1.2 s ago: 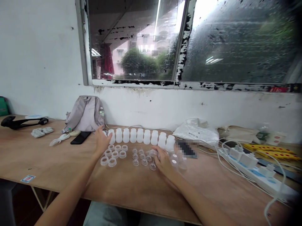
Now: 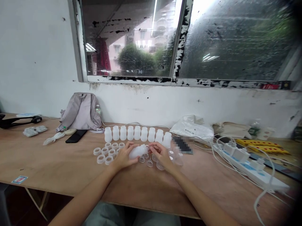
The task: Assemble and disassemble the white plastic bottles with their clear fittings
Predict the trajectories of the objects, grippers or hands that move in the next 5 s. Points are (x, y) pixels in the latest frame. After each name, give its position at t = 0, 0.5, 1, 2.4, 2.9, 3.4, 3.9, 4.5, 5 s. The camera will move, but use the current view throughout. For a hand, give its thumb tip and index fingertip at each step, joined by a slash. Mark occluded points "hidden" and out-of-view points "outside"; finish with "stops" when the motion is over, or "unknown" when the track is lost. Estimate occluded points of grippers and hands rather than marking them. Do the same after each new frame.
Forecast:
white plastic bottle: (136, 153) (138, 155) (138, 155) (137, 154) (138, 155) (138, 155) (132, 146) (97, 135) (98, 135)
translucent screw ring: (146, 149) (148, 152) (148, 152) (147, 150) (148, 151) (149, 150) (140, 141) (97, 130) (97, 130)
clear bottle nipple: (148, 148) (150, 152) (151, 152) (150, 148) (151, 150) (151, 149) (142, 138) (96, 126) (97, 127)
clear dome cap: (160, 165) (160, 165) (160, 165) (161, 164) (154, 150) (151, 150) (142, 139) (96, 128) (97, 128)
left hand: (138, 157)/(140, 145) (139, 161)/(142, 149) (140, 161)/(142, 149) (141, 159)/(141, 145) (142, 161)/(142, 147) (143, 161)/(143, 147) (138, 151)/(136, 139) (103, 135)/(96, 132) (105, 134)/(100, 130)
right hand: (151, 147)/(150, 146) (149, 150)/(151, 153) (148, 155)/(146, 148) (162, 160)/(162, 158) (157, 146)/(158, 149) (152, 147)/(154, 151) (164, 131)/(161, 131) (180, 145)/(180, 143) (190, 133)/(186, 132)

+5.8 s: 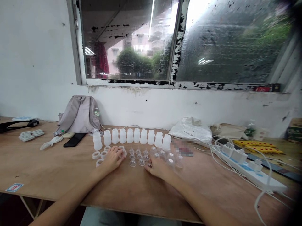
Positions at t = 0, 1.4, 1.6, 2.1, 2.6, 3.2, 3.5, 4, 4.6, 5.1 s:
white plastic bottle: (108, 137) (108, 137) (108, 137) (108, 137) (108, 138) (142, 163) (147, 167) (144, 166) (145, 169) (145, 170)
translucent screw ring: (120, 155) (151, 152) (150, 153) (150, 153) (148, 151) (152, 147) (153, 149) (150, 152) (153, 158) (153, 160)
clear bottle nipple: (149, 164) (149, 154) (149, 154) (150, 154) (148, 150) (152, 145) (155, 147) (152, 150) (155, 155) (156, 157)
left hand: (125, 157)/(124, 155) (147, 146)/(148, 147) (148, 155)/(150, 152) (147, 155)/(148, 155) (108, 135)/(107, 134) (139, 153)/(141, 153) (149, 163)/(146, 153) (147, 158)/(145, 156) (149, 162)/(147, 159) (150, 163)/(148, 159)
right hand: (146, 163)/(149, 160) (151, 151)/(150, 153) (151, 152)/(151, 151) (151, 155)/(147, 152) (148, 153)/(146, 146) (153, 148)/(152, 143) (153, 147)/(156, 141) (152, 153)/(148, 149) (153, 150)/(159, 155) (154, 152)/(160, 156)

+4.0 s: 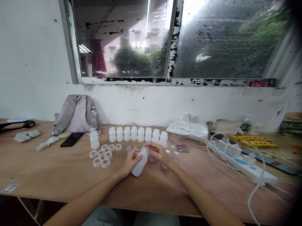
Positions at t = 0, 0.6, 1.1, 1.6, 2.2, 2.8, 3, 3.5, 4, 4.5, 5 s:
white plastic bottle: (140, 163) (141, 166) (141, 167) (143, 166) (142, 162) (140, 157) (139, 157) (141, 163) stops
translucent screw ring: (146, 149) (149, 155) (150, 157) (150, 158) (147, 155) (142, 150) (142, 150) (145, 152) stops
clear bottle nipple: (148, 147) (151, 152) (152, 154) (152, 156) (149, 153) (144, 146) (144, 146) (147, 148) stops
clear dome cap: (153, 157) hidden hidden hidden hidden (153, 157) (150, 148) (148, 149) stops
left hand: (143, 155)/(141, 153) (145, 159)/(144, 156) (146, 160)/(145, 157) (150, 174)/(148, 160) (147, 168)/(145, 158) (146, 162)/(141, 153) (146, 162)/(141, 152) (149, 166)/(146, 158) (148, 167)/(146, 158) (148, 166)/(145, 158) (148, 167)/(145, 155)
right hand: (148, 150)/(144, 146) (149, 147)/(155, 152) (150, 149)/(156, 153) (148, 149)/(157, 155) (146, 157)/(144, 152) (152, 153)/(152, 150) (154, 143)/(152, 140) (153, 146)/(148, 141) (150, 147)/(147, 142) (148, 148)/(144, 144) (149, 149)/(146, 144)

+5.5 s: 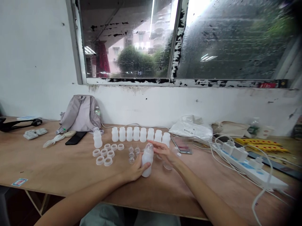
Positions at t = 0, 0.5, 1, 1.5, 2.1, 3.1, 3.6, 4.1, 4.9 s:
white plastic bottle: (147, 163) (148, 163) (128, 142) (105, 136) stops
translucent screw ring: (149, 152) (148, 153) (125, 134) (104, 130) stops
translucent screw ring: (108, 161) (108, 161) (108, 161) (108, 161) (108, 161) (110, 161) (115, 166) (141, 157) (150, 150)
clear bottle nipple: (149, 148) (149, 148) (124, 129) hidden hidden (105, 127) stops
clear bottle nipple: hidden hidden (141, 160) (141, 160) (141, 160) (143, 163) (143, 163) (146, 154) (148, 151)
clear dome cap: (149, 148) (149, 149) (124, 130) (104, 127) stops
left hand: (149, 163)/(149, 155) (151, 160)/(146, 142) (127, 130)/(124, 128) (104, 126)/(102, 126) (107, 126)/(104, 122) (113, 161)/(114, 156) (114, 168)/(117, 161) (143, 165)/(141, 152) (147, 144)/(148, 146)
right hand: (153, 148)/(148, 140) (156, 143)/(153, 135) (155, 143)/(154, 138) (152, 147)/(151, 141) (150, 150)/(148, 144) (143, 164)/(143, 162) (143, 165)/(141, 163) (147, 152)/(144, 152) (150, 152)/(150, 151)

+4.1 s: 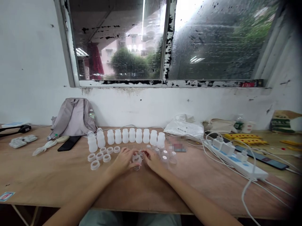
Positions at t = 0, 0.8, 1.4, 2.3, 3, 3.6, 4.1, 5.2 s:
white plastic bottle: (110, 137) (110, 137) (110, 137) (110, 137) (110, 136) (114, 140) (133, 153) (133, 155)
translucent screw ring: (137, 159) (146, 151) (145, 154) (140, 153) stops
clear bottle nipple: (142, 155) (144, 152) (144, 153) (140, 150) (138, 151) (139, 150) (142, 153) (141, 154)
left hand: (139, 166)/(137, 153) (142, 145)/(144, 147) (143, 157)/(145, 152) (137, 149)/(139, 147) (111, 139)/(108, 132) (119, 139)/(116, 134) (137, 156)/(140, 145) (140, 156)/(140, 145)
right hand: (143, 153)/(140, 153) (146, 152)/(146, 151) (147, 154)/(144, 150) (145, 150)/(141, 144) (143, 151)/(143, 156) (143, 151)/(143, 154) (145, 150)/(143, 149) (143, 152)/(145, 156)

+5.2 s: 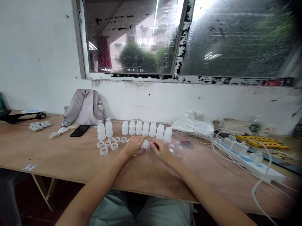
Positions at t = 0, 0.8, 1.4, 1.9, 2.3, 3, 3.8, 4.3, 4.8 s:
white plastic bottle: (141, 144) (145, 142) (145, 142) (144, 139) (144, 139) (144, 139) (150, 137) (134, 135) (117, 128)
translucent screw ring: (146, 144) (151, 142) (154, 142) (152, 138) (151, 138) (152, 138) (157, 136) (138, 128) (117, 123)
clear bottle nipple: (149, 144) (154, 143) (157, 142) (155, 138) (154, 138) (155, 138) (160, 135) (140, 124) (116, 120)
clear dome cap: hidden hidden hidden (169, 145) (169, 143) (155, 137) (159, 135) (140, 124) (116, 121)
left hand: (146, 147)/(148, 137) (150, 146)/(151, 134) (145, 146)/(147, 137) (148, 144)/(144, 135) (148, 144)/(143, 135) (147, 144)/(143, 134) (154, 141)/(150, 131) (140, 131)/(139, 123) (119, 122)/(114, 119)
right hand: (151, 143)/(151, 147) (151, 145)/(150, 138) (151, 144)/(152, 139) (163, 143)/(167, 145) (168, 142)/(167, 139) (157, 138)/(156, 133) (161, 137)/(159, 131) (162, 135)/(161, 131) (155, 143)/(153, 140)

